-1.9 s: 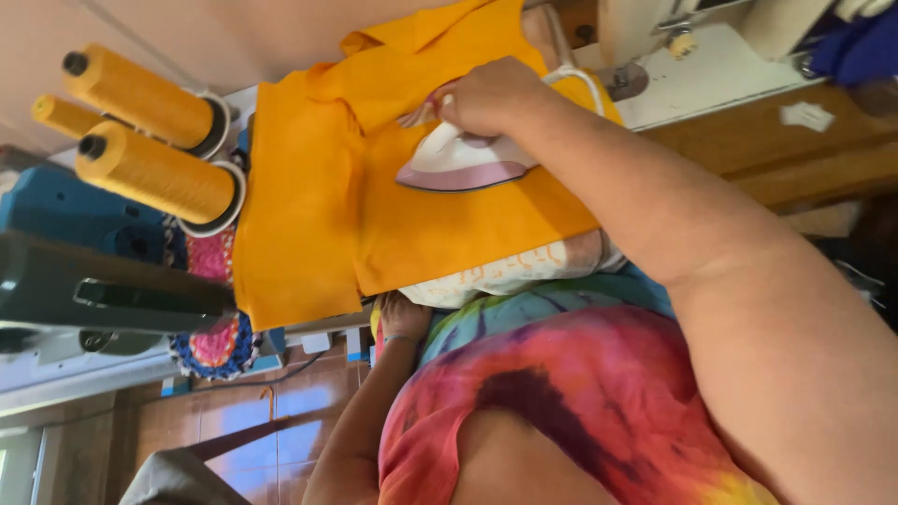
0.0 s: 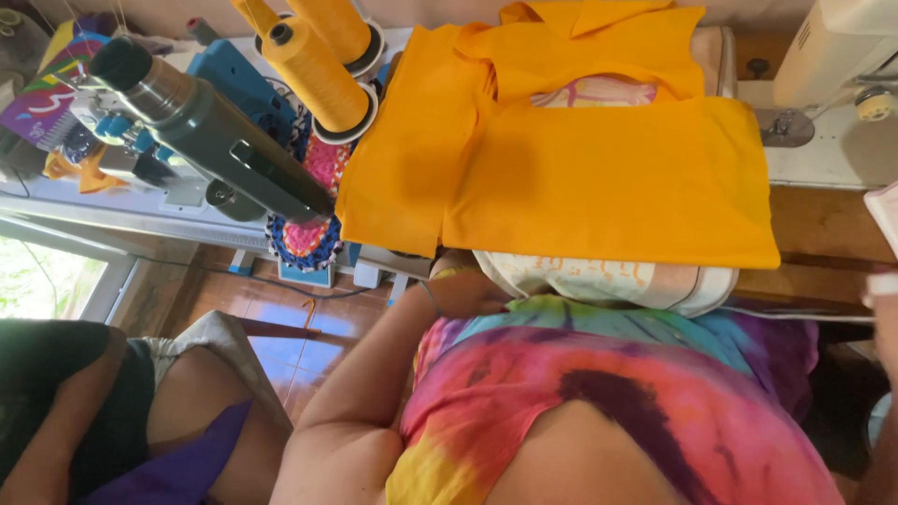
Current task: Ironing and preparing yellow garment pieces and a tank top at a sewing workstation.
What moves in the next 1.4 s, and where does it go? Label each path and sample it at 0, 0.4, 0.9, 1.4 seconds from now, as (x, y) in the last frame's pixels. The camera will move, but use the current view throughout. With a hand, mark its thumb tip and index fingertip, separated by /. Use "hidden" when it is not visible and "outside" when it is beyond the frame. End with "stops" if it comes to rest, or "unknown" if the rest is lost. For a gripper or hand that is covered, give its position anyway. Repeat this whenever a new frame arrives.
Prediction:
yellow tank top: (603, 161) (616, 154) (597, 200) (600, 216)
left hand: (506, 296)/(514, 296) (496, 139)/(485, 109) (446, 276)/(459, 276) (571, 170)/(570, 161)
right hand: (859, 265)/(860, 269) (745, 190)/(754, 183) (804, 294)/(793, 297) (719, 207)/(722, 196)

